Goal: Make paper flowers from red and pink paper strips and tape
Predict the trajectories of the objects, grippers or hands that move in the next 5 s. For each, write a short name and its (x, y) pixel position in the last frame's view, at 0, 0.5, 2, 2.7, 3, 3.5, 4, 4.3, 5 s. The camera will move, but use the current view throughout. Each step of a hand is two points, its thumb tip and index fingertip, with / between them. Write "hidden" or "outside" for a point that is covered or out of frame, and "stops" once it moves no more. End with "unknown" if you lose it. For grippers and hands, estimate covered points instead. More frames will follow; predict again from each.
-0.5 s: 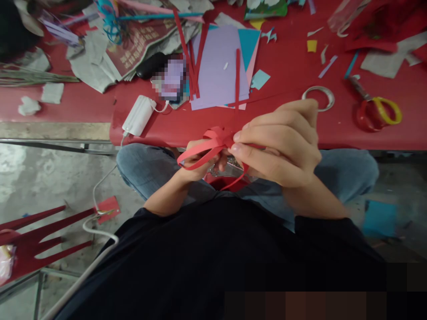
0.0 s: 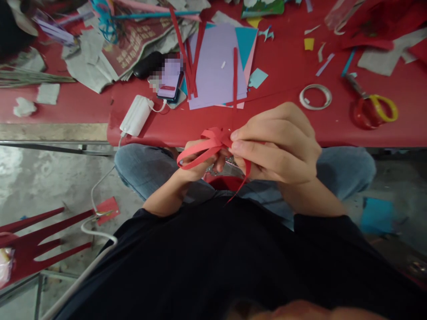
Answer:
left hand: (215, 156)/(216, 164) (214, 156)/(220, 162) (215, 156)/(225, 155) unknown
right hand: (196, 151)/(191, 121) (237, 144)/(232, 136) (232, 161)/(233, 152) (229, 146)/(227, 152) (218, 148)/(218, 139) (219, 164)/(217, 145) (220, 142)/(217, 132) (243, 150)/(237, 123) (256, 164)/(244, 126)

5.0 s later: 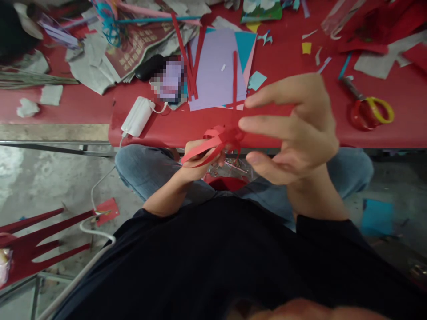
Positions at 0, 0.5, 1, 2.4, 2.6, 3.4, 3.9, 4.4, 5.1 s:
red paper strip flower: (215, 142) (214, 134) (214, 129) (227, 94) (222, 93) stops
white tape roll: (313, 98) (313, 98) (313, 98) (319, 91) (323, 77) (255, 118) (253, 120) (251, 123) (280, 97)
left hand: (218, 150)/(218, 159) (215, 146)/(220, 143) (214, 140)/(217, 131) (217, 117)/(208, 98) (198, 121)/(192, 116) (238, 152)/(244, 131) (232, 146)/(227, 117) (229, 142)/(233, 139) (205, 118)/(204, 119)
right hand: (255, 162)/(243, 125) (319, 71)/(316, 61) (284, 117)/(285, 107) (304, 103)/(305, 103) (308, 89)/(308, 91) (243, 138)/(246, 142) (240, 136)/(244, 140) (239, 138)/(242, 143) (259, 112)/(262, 116)

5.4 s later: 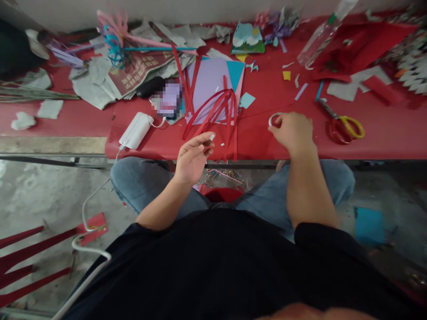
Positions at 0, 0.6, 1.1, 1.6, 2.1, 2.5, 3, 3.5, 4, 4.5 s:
small piece of white tape: (212, 136) (231, 146) (234, 148) (235, 151) (236, 152) (236, 153) (237, 151) (236, 150) (235, 147) (239, 154)
left hand: (205, 145)/(210, 135) (221, 164)/(230, 148) (222, 170)/(230, 146) (227, 175)/(233, 149) (231, 179)/(234, 150) (231, 179)/(234, 152) (231, 177)/(234, 150) (224, 177)/(231, 148) (217, 174)/(230, 147) (221, 178)/(233, 150)
right hand: (271, 124)/(273, 125) (232, 148)/(233, 146) (237, 147)/(241, 150) (234, 155)/(246, 165) (235, 156)/(249, 169) (235, 157)/(248, 169) (236, 155)/(247, 168) (237, 154)/(248, 167) (237, 154)/(244, 162) (240, 157)/(254, 171)

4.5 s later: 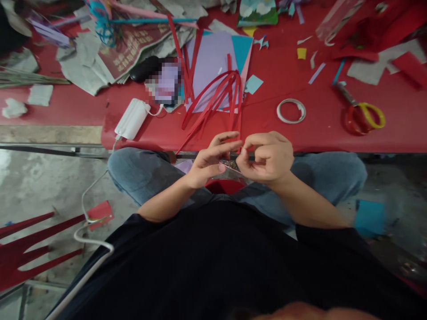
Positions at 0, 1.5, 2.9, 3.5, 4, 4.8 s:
red paper strip flower: (218, 96) (218, 96) (218, 96) (218, 96) (218, 96) (229, 96)
small piece of white tape: (242, 146) (240, 140) (239, 139) (239, 137) (242, 137) (263, 108)
left hand: (222, 172)/(236, 141) (204, 163)/(239, 136) (208, 158)/(234, 139) (214, 158)/(237, 138) (219, 154)/(241, 134) (230, 94)/(232, 85)
right hand: (243, 149)/(259, 166) (242, 142)/(241, 144) (241, 145)/(238, 141) (243, 139)/(243, 144) (246, 134)/(246, 137) (269, 112)/(265, 111)

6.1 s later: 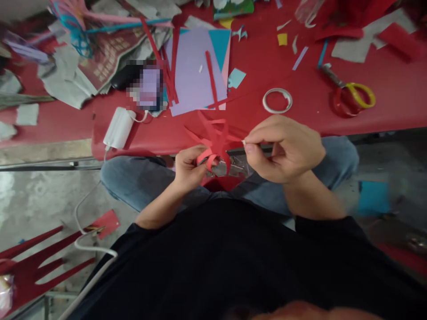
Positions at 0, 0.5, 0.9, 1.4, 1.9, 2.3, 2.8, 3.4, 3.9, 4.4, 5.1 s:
red paper strip flower: (213, 144) (216, 151) (215, 152) (214, 152) (213, 152) (212, 151) (212, 151) (200, 157) (173, 176) (170, 156) (167, 158)
red paper strip: (165, 80) (165, 80) (165, 80) (165, 80) (165, 80) (165, 80) (165, 80) (165, 80) (165, 80) (163, 82) (165, 102)
small piece of white tape: (244, 142) (235, 159) (234, 157) (231, 155) (228, 152) (225, 151) (228, 149) (205, 159) (174, 172) (173, 149) (175, 152)
left hand: (222, 165)/(215, 163) (222, 170)/(218, 166) (222, 172)/(217, 166) (221, 172)/(217, 165) (219, 170)/(215, 164) (216, 165)/(212, 167) (217, 165)/(212, 165) (205, 173)/(202, 170) (181, 183)/(180, 183) (181, 166)/(182, 168) (179, 167)/(180, 166)
right hand: (250, 143)/(245, 145) (236, 159)/(233, 158) (239, 155)/(232, 155) (242, 152)/(231, 158) (237, 157)/(225, 158) (242, 156)/(227, 154) (240, 154)/(225, 149) (231, 123)/(227, 115) (221, 128)/(220, 121) (177, 107)/(173, 95) (194, 147)/(186, 144)

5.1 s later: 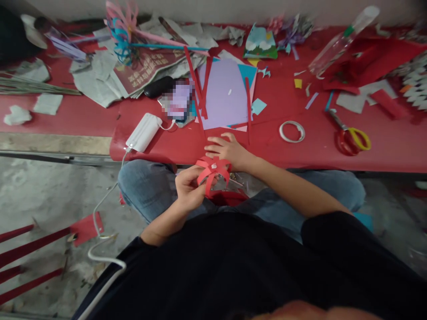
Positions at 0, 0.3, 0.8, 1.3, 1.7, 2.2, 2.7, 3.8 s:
red paper strip flower: (213, 172) (213, 171) (210, 165) (222, 166) (227, 173) (230, 176) (231, 176) (229, 172)
red paper strip: (199, 117) (205, 131) (218, 131) (276, 190) (263, 192) (266, 198) (260, 191) hidden
small piece of white tape: (213, 166) (212, 164) (208, 156) (229, 162) (239, 174) hidden hidden hidden
left hand: (217, 181)/(216, 179) (218, 181)/(214, 181) (214, 171)/(213, 171) (216, 175)/(219, 175) (224, 176)/(224, 177) (231, 182)/(223, 178) (230, 182)/(225, 177) (226, 177)/(223, 179)
right hand: (213, 160)/(206, 156) (218, 169)/(215, 170) (233, 152)/(228, 149) (281, 178)/(286, 168) (255, 184)/(265, 171) (253, 185)/(263, 174) (251, 181)/(257, 177) (249, 178)/(239, 167)

